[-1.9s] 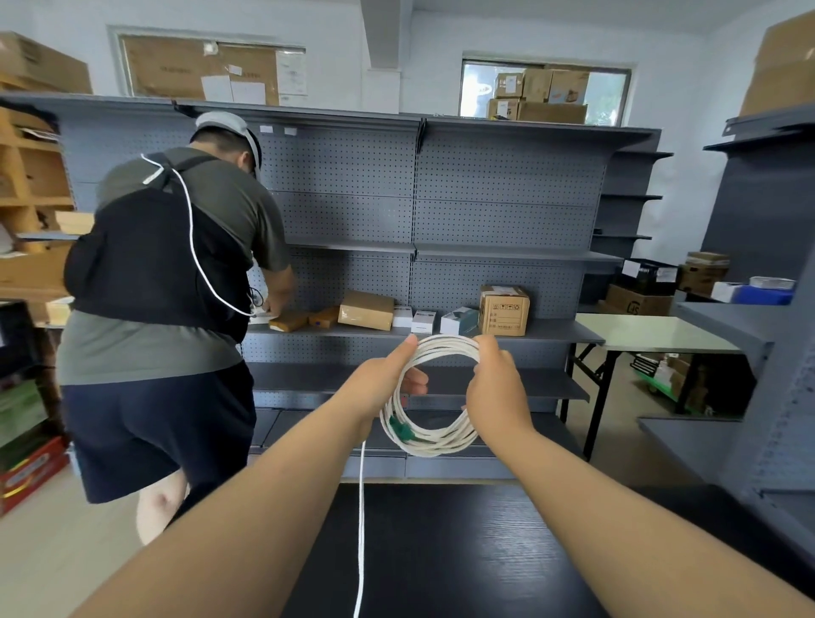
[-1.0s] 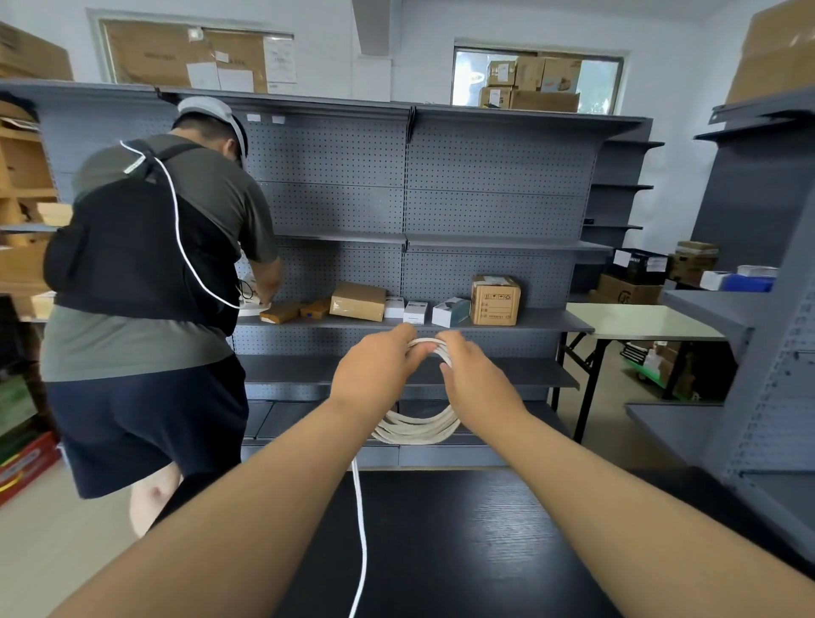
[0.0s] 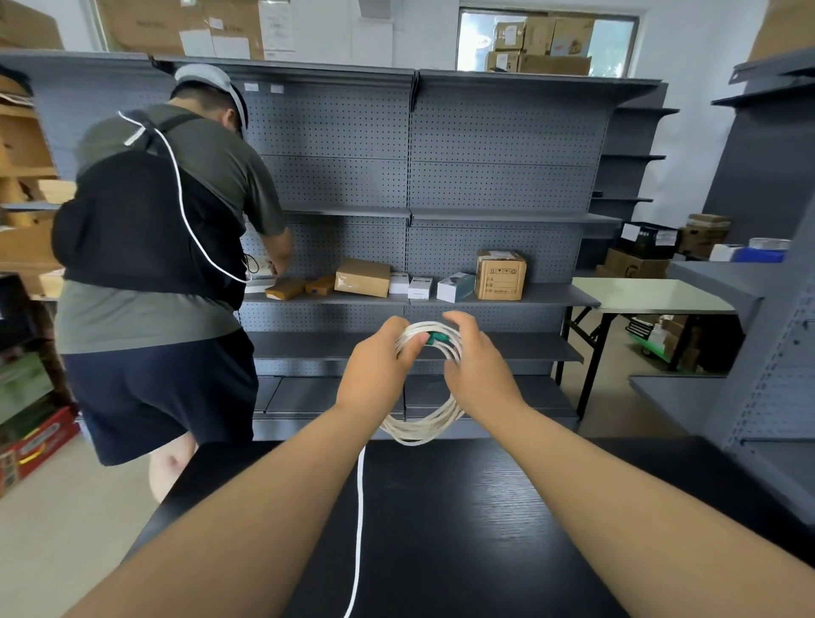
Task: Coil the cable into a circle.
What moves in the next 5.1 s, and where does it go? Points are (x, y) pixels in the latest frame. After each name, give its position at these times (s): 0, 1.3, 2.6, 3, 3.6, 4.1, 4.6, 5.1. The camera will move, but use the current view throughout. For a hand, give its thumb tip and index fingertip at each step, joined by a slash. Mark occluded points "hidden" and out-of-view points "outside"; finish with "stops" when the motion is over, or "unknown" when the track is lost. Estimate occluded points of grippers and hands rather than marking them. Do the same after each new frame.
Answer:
white cable with green connector: (423, 382) (428, 380) (428, 378) (419, 382) (428, 367) (435, 353) (429, 354) (423, 367)
left hand: (420, 328)/(410, 338) (417, 322)/(412, 335) (432, 319)/(410, 342) (427, 315)/(404, 345) (419, 314)/(405, 332) (407, 321)/(395, 321) (395, 323)/(394, 318) (408, 331)/(399, 315)
right hand: (449, 357)/(441, 314) (463, 352)/(448, 313) (460, 352)/(452, 325) (445, 348)/(437, 323) (466, 338)/(453, 319) (475, 340)/(474, 321) (462, 352)/(465, 313) (465, 359)/(457, 327)

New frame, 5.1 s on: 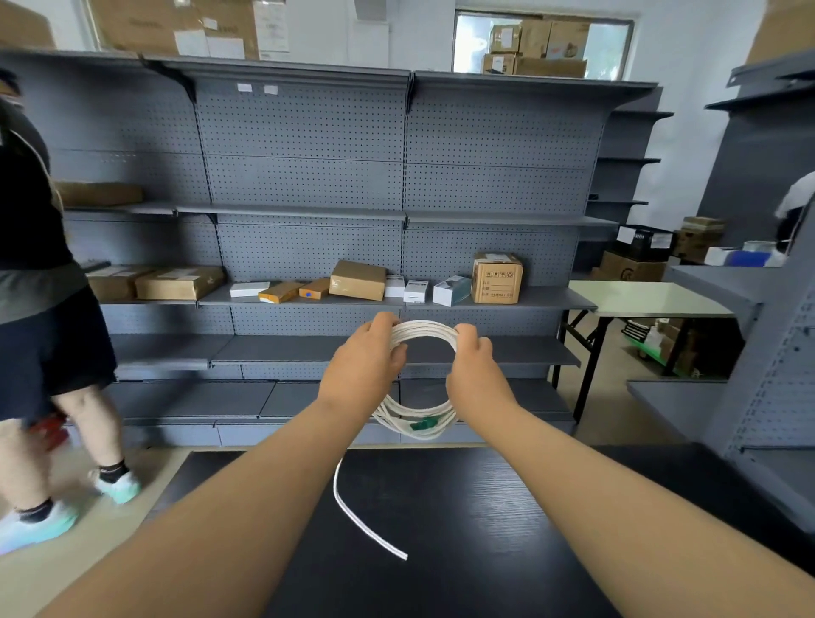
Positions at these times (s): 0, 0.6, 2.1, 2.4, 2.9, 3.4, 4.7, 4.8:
white cable with green connector: (418, 378) (431, 368) (419, 385) (411, 387) (421, 378) (411, 377) (417, 364) (416, 363)
left hand: (402, 341)/(393, 324) (389, 343)/(392, 340) (389, 351)/(391, 347) (404, 350)/(399, 341) (398, 340)/(396, 333) (390, 337)/(389, 324) (392, 329)/(386, 318) (390, 328)/(386, 317)
right hand: (461, 370)/(453, 336) (467, 364)/(467, 314) (452, 354)/(429, 310) (445, 350)/(430, 337) (457, 354)/(452, 335) (439, 343)/(427, 319) (454, 360)/(453, 323) (454, 358)/(451, 315)

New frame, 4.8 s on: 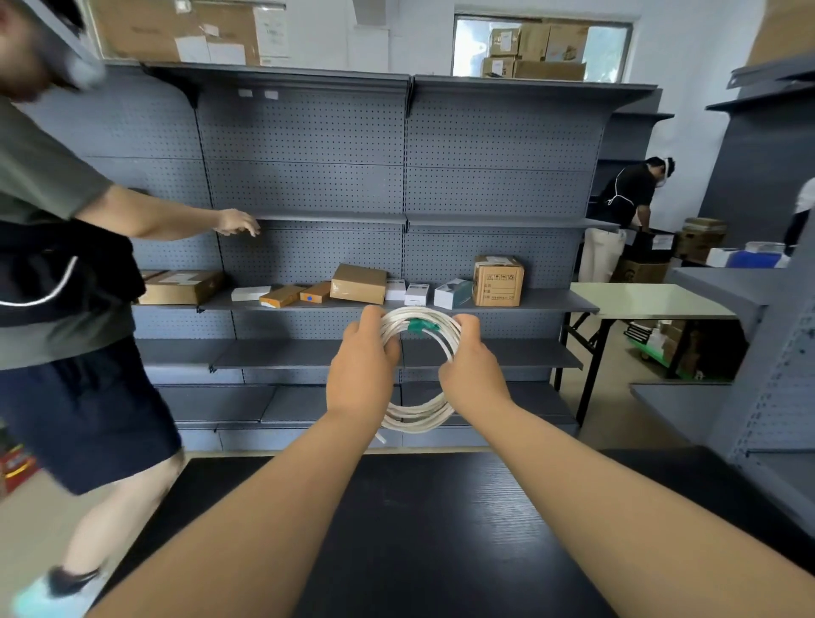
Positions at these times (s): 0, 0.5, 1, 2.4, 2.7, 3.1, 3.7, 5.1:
white cable with green connector: (416, 370) (414, 378) (411, 383) (421, 373) (428, 372) (424, 383) (422, 369) (427, 326)
left hand: (389, 334)/(385, 323) (386, 340)/(384, 334) (394, 347)/(383, 342) (404, 333)/(392, 330) (381, 321)/(394, 342) (374, 338)/(387, 368) (424, 366)/(392, 290) (417, 372)/(391, 276)
right hand: (455, 364)/(451, 321) (455, 365)/(437, 316) (452, 363)/(439, 330) (463, 359)/(458, 324) (470, 369)/(466, 340) (470, 376)/(460, 349) (468, 362)/(464, 341) (456, 332)/(459, 309)

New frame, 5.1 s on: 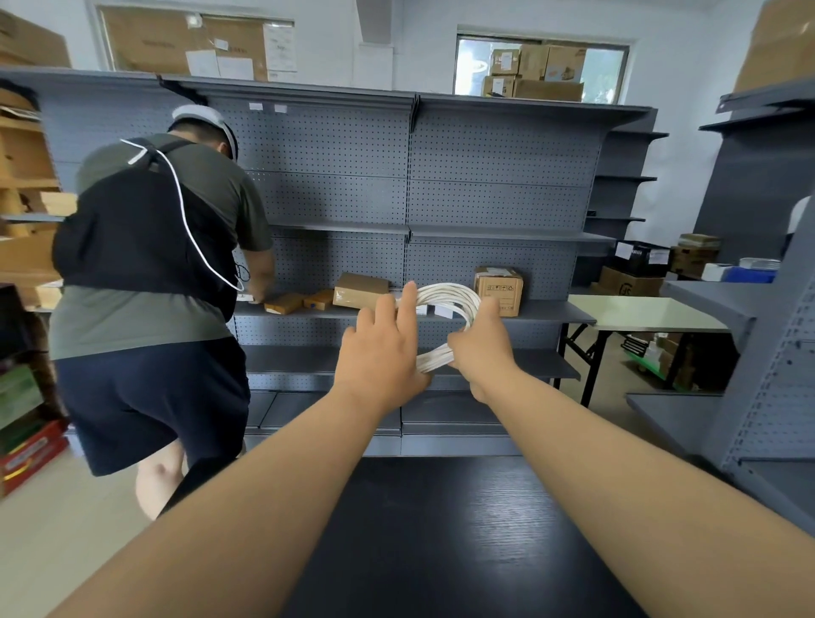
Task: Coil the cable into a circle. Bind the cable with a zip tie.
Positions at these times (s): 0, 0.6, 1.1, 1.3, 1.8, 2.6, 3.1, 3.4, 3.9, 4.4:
white cable with green connector: (436, 329) (424, 327) (414, 359) (413, 375) (394, 410) (433, 537) (508, 561) (545, 566) (583, 597) (555, 590)
left hand: (425, 372)/(403, 281) (382, 346)/(389, 290) (386, 369)/(392, 338) (385, 379)/(394, 353) (360, 408)/(371, 402) (417, 536)/(420, 518) (479, 560)/(481, 550) (525, 573)/(522, 556) (565, 598)/(561, 583) (539, 595)/(534, 582)
right hand: (462, 334)/(465, 313) (448, 334)/(458, 306) (413, 403)/(419, 308) (415, 402)/(416, 332) (409, 409)/(404, 391) (450, 587)/(448, 557) (535, 611)/(530, 584) (576, 602)/(572, 582) outside/(608, 615) (642, 597)/(648, 591)

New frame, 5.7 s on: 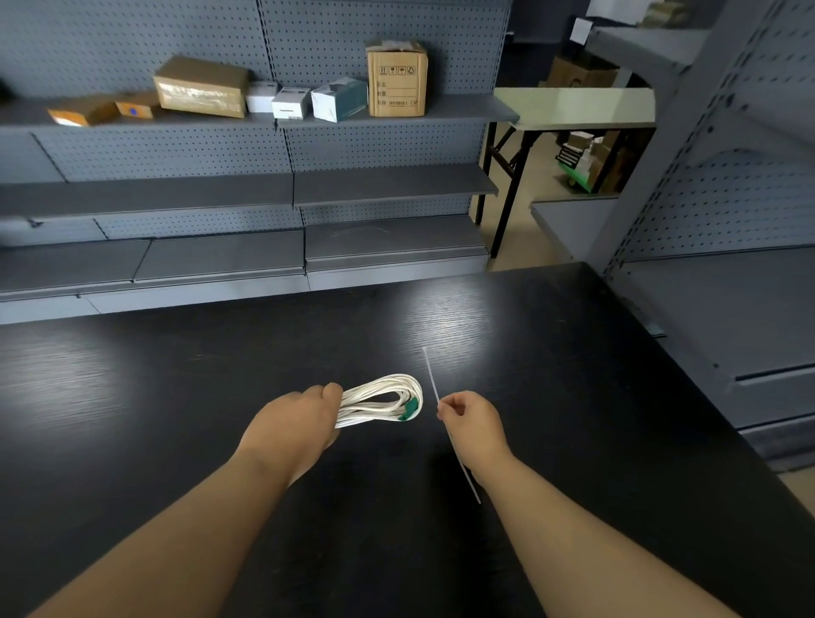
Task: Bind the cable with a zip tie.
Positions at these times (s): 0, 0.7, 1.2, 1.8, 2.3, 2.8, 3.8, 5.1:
white cable with green connector: (359, 403) (322, 393) (321, 418) (333, 440) (337, 450) (338, 456) (340, 459) (347, 457)
white zip tie: (448, 424) (386, 410) (357, 453) (354, 484) (345, 497) (342, 507) (349, 517) (345, 511)
left hand: (337, 413)/(334, 398) (297, 408)/(294, 385) (298, 433)/(291, 420) (309, 456)/(309, 439) (307, 462)/(309, 447) (300, 469)/(314, 438) (296, 468)/(313, 448) (314, 467)/(323, 448)
right hand: (442, 402)/(437, 401) (389, 406)/(384, 395) (361, 459)/(374, 439) (362, 488)/(373, 471) (355, 501)/(368, 481) (343, 504)/(358, 487) (349, 533)/(369, 531) (352, 523)/(364, 518)

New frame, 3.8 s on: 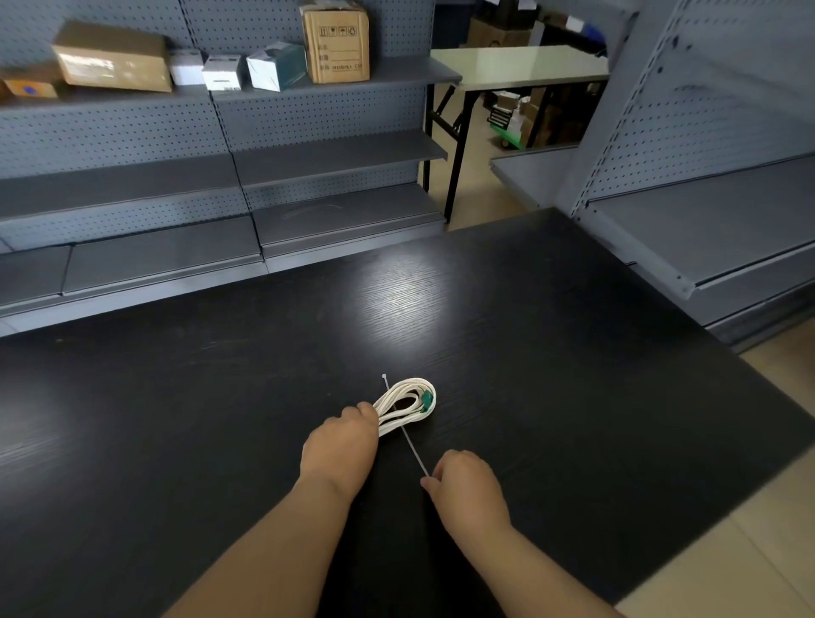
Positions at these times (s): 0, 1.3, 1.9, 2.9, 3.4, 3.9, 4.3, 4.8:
left hand: (352, 427)/(361, 407) (369, 422)/(371, 405) (367, 422)/(369, 405) (368, 424)/(371, 387) (365, 429)/(370, 383) (367, 425)/(372, 379) (367, 430)/(376, 377) (370, 429)/(381, 378)
right hand: (420, 470)/(433, 467) (419, 462)/(426, 457) (421, 452)/(427, 450) (418, 446)/(418, 443) stops

